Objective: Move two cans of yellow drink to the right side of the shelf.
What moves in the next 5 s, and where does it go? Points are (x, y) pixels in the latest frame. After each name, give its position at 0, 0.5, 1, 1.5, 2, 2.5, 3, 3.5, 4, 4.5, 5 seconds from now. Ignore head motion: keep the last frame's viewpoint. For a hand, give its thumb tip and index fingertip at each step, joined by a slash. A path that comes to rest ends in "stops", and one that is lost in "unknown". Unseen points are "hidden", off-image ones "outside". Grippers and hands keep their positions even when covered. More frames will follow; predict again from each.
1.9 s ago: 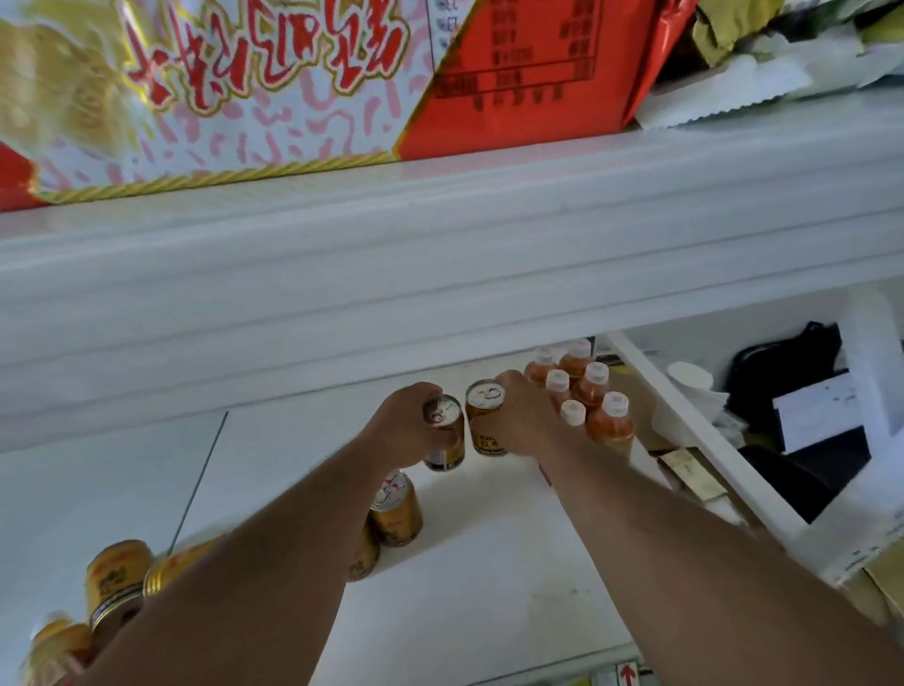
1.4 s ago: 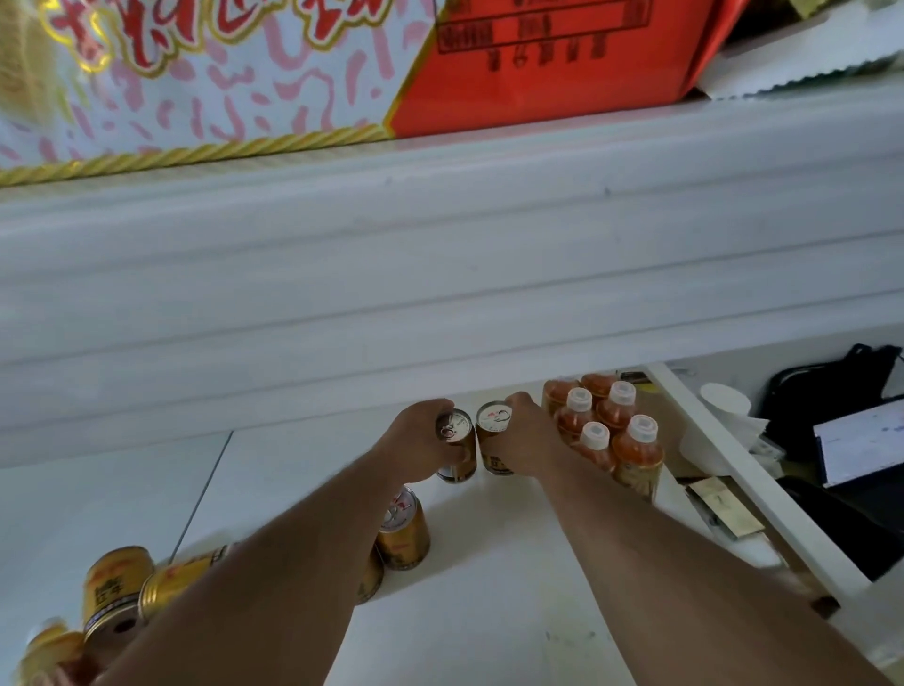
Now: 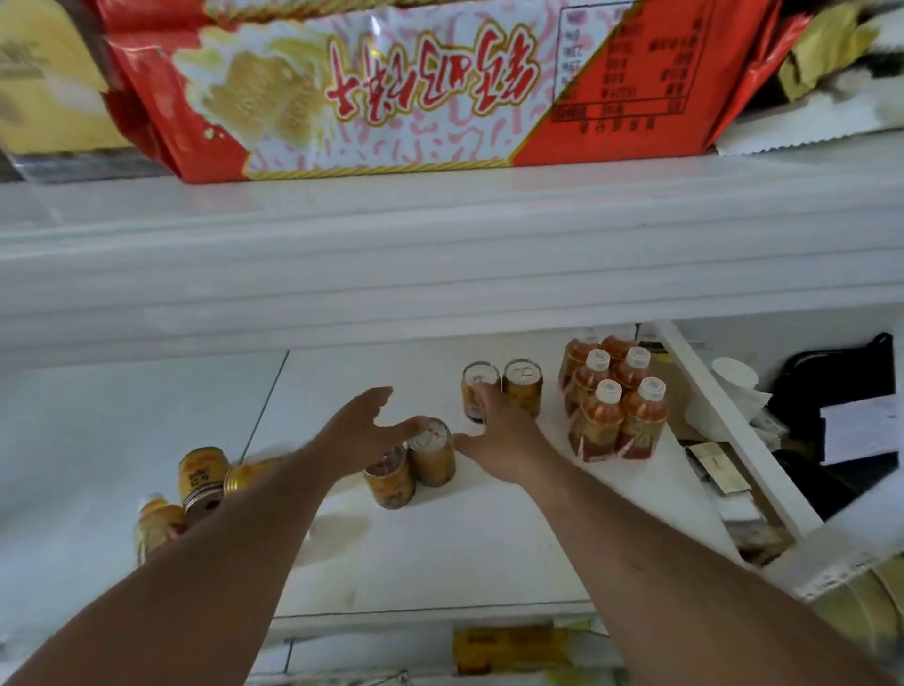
gold drink can: (390, 477) (386, 471) (373, 478) (317, 512) (245, 637) outside (402, 663) (448, 532) (476, 459) (483, 434) (482, 431)
gold drink can: (431, 451) (429, 451) (430, 447) (387, 497) (328, 626) outside (500, 648) (524, 518) (533, 438) (532, 424) (525, 423)
left hand: (427, 419)/(390, 386) (404, 488)/(377, 453) (393, 496)/(367, 456) (334, 539)/(315, 481) (263, 675)/(247, 594) outside outside/(398, 617) (467, 565)/(445, 499) (495, 478)/(475, 433) (500, 454)/(482, 413) (500, 448)/(479, 408)
right hand: (449, 435)/(471, 386) (419, 479)/(439, 422) (417, 471)/(434, 421) (363, 526)/(394, 464) (290, 663)/(345, 573) outside outside/(517, 580) (498, 544)/(535, 471) (516, 459)/(535, 407) (513, 443)/(529, 412) (503, 439)/(517, 413)

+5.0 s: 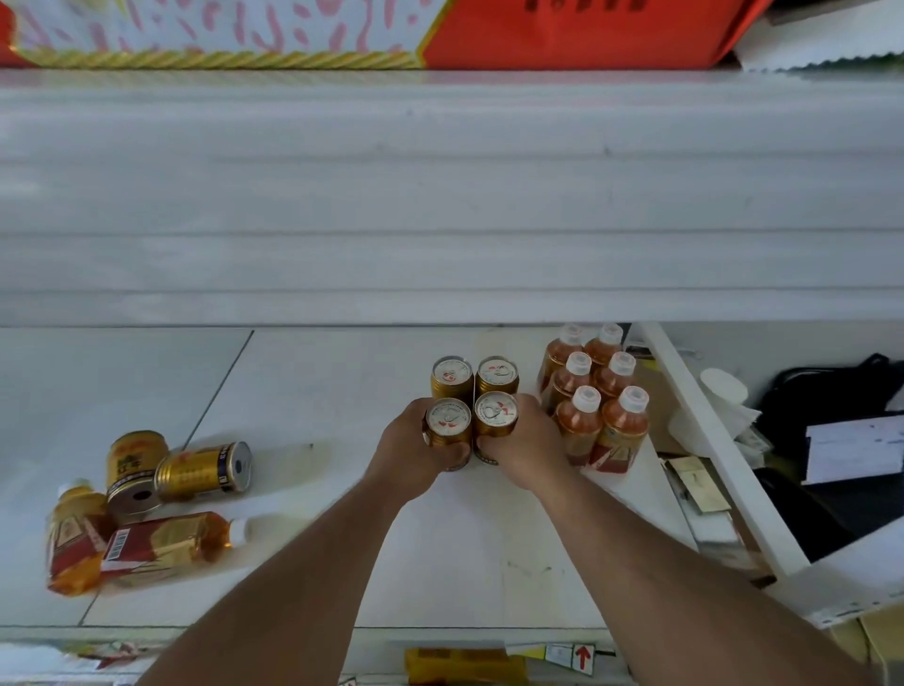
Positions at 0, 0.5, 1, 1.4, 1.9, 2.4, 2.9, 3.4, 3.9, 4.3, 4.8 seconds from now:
gold drink can: (136, 474) (136, 474) (136, 474) (136, 474) (136, 474) (136, 474) (136, 474) (136, 474) (147, 472) (140, 447) (100, 406)
gold drink can: (203, 471) (203, 471) (203, 471) (203, 471) (203, 471) (203, 471) (203, 471) (203, 471) (199, 472) (207, 459) (195, 426)
left hand: (464, 452)/(446, 407) (458, 447)/(454, 413) (440, 449)/(397, 395) (361, 472)/(337, 413) (193, 575)/(190, 507) (30, 668)/(66, 597) (36, 562)/(40, 526) (76, 463)/(71, 461) (150, 439)/(122, 435) (146, 426)/(120, 442) (91, 392)/(101, 372)
right hand: (469, 443)/(488, 414) (474, 445)/(497, 402) (485, 434)/(519, 387) (370, 499)/(397, 426) (200, 595)/(265, 507) (74, 658)/(149, 555) (115, 567)/(170, 489) (143, 482)/(187, 419) (182, 504)/(203, 456) (182, 492)/(211, 445) (143, 444)/(190, 409)

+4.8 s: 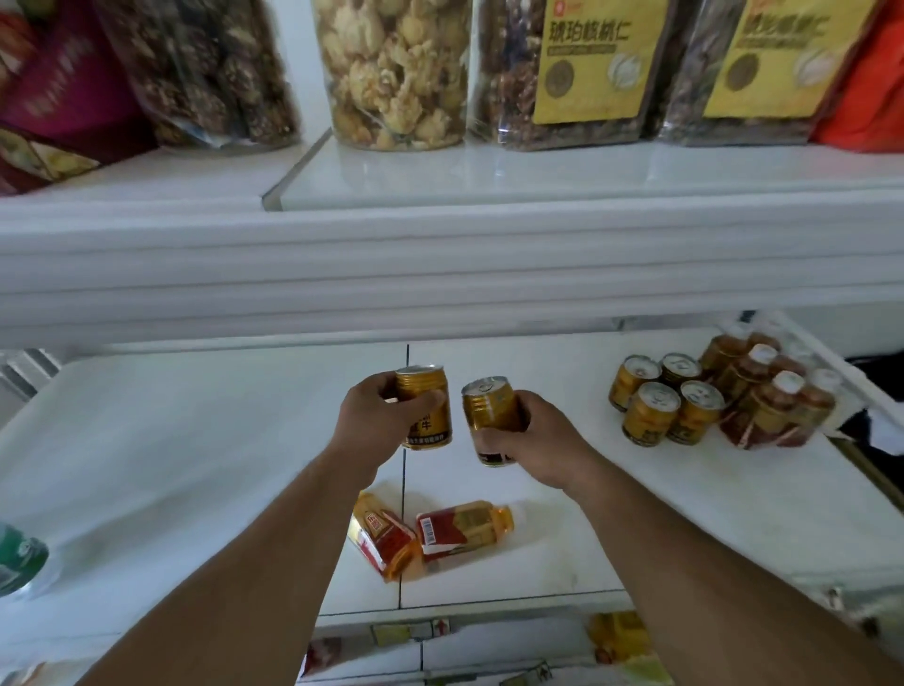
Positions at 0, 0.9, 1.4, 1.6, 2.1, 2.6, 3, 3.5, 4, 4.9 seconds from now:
gold drink can: (424, 406) (611, 542) outside outside outside (887, 527) (781, 464) (706, 448) (679, 446) (668, 449)
gold drink can: (493, 420) (709, 562) outside outside outside outside (836, 470) (740, 447) (716, 446) (717, 447)
left hand: (438, 392)/(420, 377) (664, 553)/(607, 478) outside/(756, 627) outside/(882, 674) outside outside/(883, 468) (842, 471)/(780, 418) (744, 459)/(712, 420) (714, 465)/(689, 424) (732, 503)/(667, 443)
right hand: (476, 435)/(490, 406) (699, 605)/(703, 528) outside outside outside outside (839, 496)/(826, 438) (740, 473)/(733, 426) (711, 471)/(714, 425) (781, 507)/(772, 458)

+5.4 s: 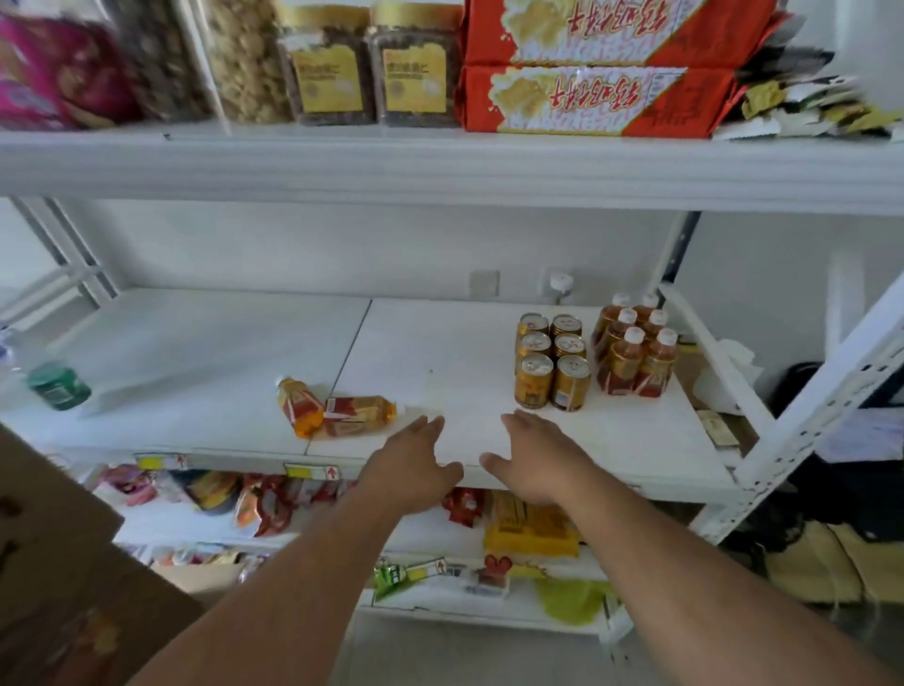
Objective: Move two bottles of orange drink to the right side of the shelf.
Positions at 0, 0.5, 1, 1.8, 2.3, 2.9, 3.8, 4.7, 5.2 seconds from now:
orange drink bottle: (299, 406) (299, 406) (299, 406) (299, 406) (299, 406) (300, 358) (416, 394) (542, 500) (669, 499)
orange drink bottle: (360, 413) (360, 413) (360, 413) (360, 413) (354, 407) (360, 377) (480, 422) (638, 576) (779, 554)
left hand: (460, 461)/(438, 410) (412, 525)/(375, 466) (298, 516)/(272, 476) (285, 400)/(264, 395) (303, 381)/(289, 408) (297, 355)/(291, 357) (422, 411)/(406, 386) (565, 546)/(527, 484) (728, 545)/(666, 490)
right hand: (480, 450)/(506, 406) (430, 520)/(452, 461) (328, 509)/(365, 461) (347, 398)/(356, 420) (345, 384)/(358, 401) (336, 372)/(356, 375) (452, 433)/(478, 405) (610, 590)/(646, 552) (770, 579)/(797, 536)

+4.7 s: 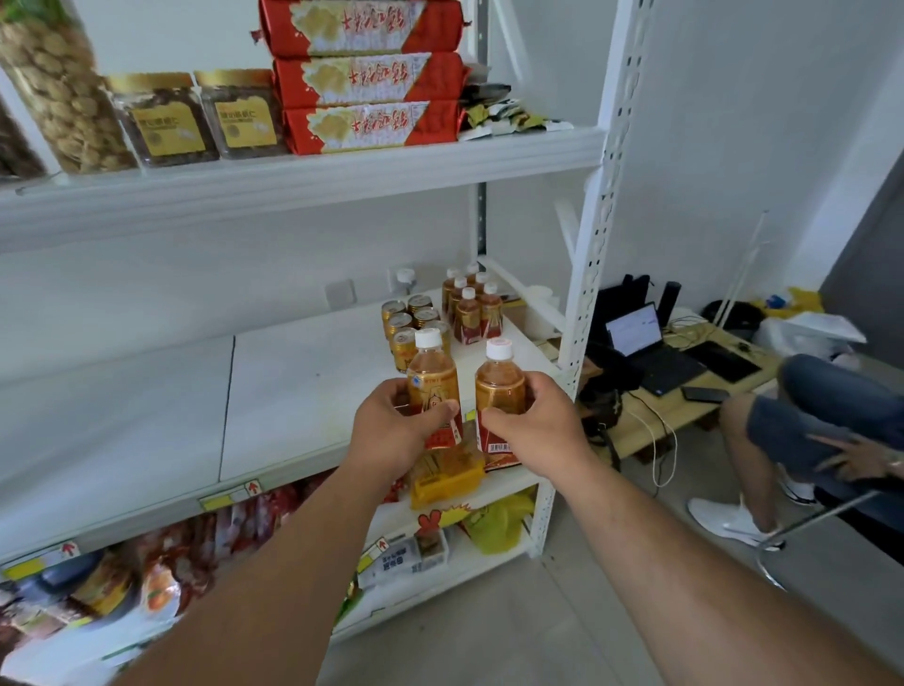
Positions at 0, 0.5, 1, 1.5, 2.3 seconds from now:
orange drink bottle: (434, 392) (510, 366) (485, 324) (474, 300) (476, 323)
orange drink bottle: (500, 405) (570, 370) (535, 331) (515, 307) (503, 321)
left hand: (452, 398)/(420, 382) (540, 369)/(504, 358) (506, 324)/(477, 319) (491, 297)/(469, 294) (490, 324)/(472, 313)
right hand: (485, 411)/(498, 385) (565, 379)/(573, 354) (526, 337)/(536, 318) (504, 309)/(513, 295) (494, 323)/(504, 308)

